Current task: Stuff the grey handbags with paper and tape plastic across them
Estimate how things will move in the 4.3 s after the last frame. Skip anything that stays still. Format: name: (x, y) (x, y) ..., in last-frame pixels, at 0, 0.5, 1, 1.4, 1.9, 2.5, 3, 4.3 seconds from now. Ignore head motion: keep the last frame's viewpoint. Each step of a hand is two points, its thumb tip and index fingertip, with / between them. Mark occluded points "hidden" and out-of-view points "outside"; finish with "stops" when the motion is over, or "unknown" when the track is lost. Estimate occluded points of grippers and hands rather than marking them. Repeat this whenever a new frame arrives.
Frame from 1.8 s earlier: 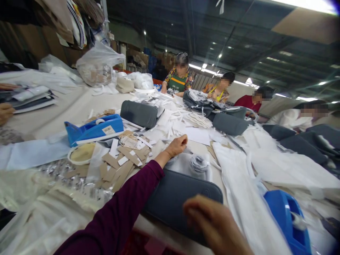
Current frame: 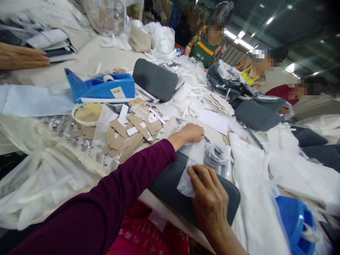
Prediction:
translucent plastic strip: (191, 170) (185, 167) (181, 167) (183, 163) (180, 167) (180, 169) (183, 172) (182, 173)
left hand: (202, 137)/(200, 138) (204, 137)/(200, 139) (213, 159)/(217, 164) (183, 186)/(199, 187) (182, 198)/(198, 196) (183, 199)/(197, 194) (182, 198)/(197, 194) (175, 193)/(186, 194)
right hand: (199, 184)/(188, 169) (172, 193)/(182, 175) (170, 194)/(184, 176) (176, 220)/(180, 200) (169, 232)/(162, 224) (173, 239)/(170, 230) (168, 243)/(160, 243) (180, 210)/(179, 217)

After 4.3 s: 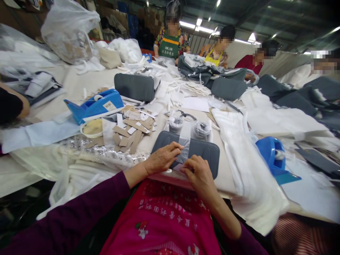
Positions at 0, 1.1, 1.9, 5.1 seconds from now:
translucent plastic strip: (182, 151) (185, 153) (196, 151) (191, 155)
left hand: (176, 158)/(184, 155) (176, 161)/(184, 153) (175, 170)/(188, 164) (177, 170)/(186, 164)
right hand: (183, 167)/(184, 171) (183, 153)/(184, 150) (187, 149)/(184, 147) (186, 136)/(184, 135)

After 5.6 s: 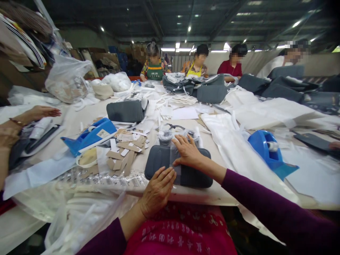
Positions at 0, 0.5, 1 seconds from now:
left hand: (171, 185)/(179, 174) (164, 178)/(173, 169) (152, 166)/(148, 152)
right hand: (173, 165)/(171, 142) (197, 142)/(205, 137) (198, 145)/(195, 144)

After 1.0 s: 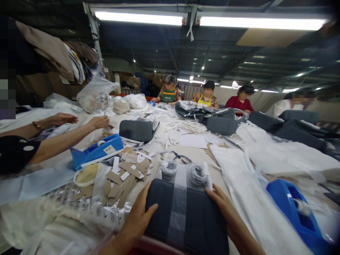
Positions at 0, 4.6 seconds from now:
left hand: (152, 202)/(151, 182) (182, 202)/(185, 197)
right hand: (209, 188)/(204, 182) (201, 214)/(204, 193)

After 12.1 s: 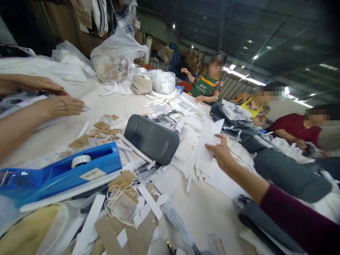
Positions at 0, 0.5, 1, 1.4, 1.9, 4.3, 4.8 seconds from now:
white paper strip: (208, 144) (202, 188) hidden hidden hidden hidden hidden
right hand: (206, 143)/(216, 135) (226, 204)/(212, 194) unknown

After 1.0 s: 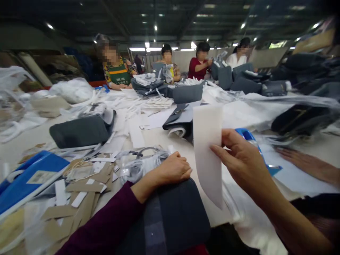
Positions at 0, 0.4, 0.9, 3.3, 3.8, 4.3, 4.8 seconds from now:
grey handbag with wrapped handles: (165, 216) (171, 208) (173, 203) (166, 218) (138, 232) outside (127, 232)
white paper strip: (208, 152) (214, 181) (207, 198) hidden hidden hidden hidden
left hand: (191, 171)/(185, 175) (195, 168)/(187, 175) (193, 166)/(187, 174) (197, 178)/(189, 179) unknown
right hand: (212, 146)/(209, 137) (214, 166)/(215, 151) (196, 175)/(190, 159) (200, 177)/(200, 178) (57, 215)/(38, 215) (89, 192)/(71, 198) (102, 212)/(114, 212)

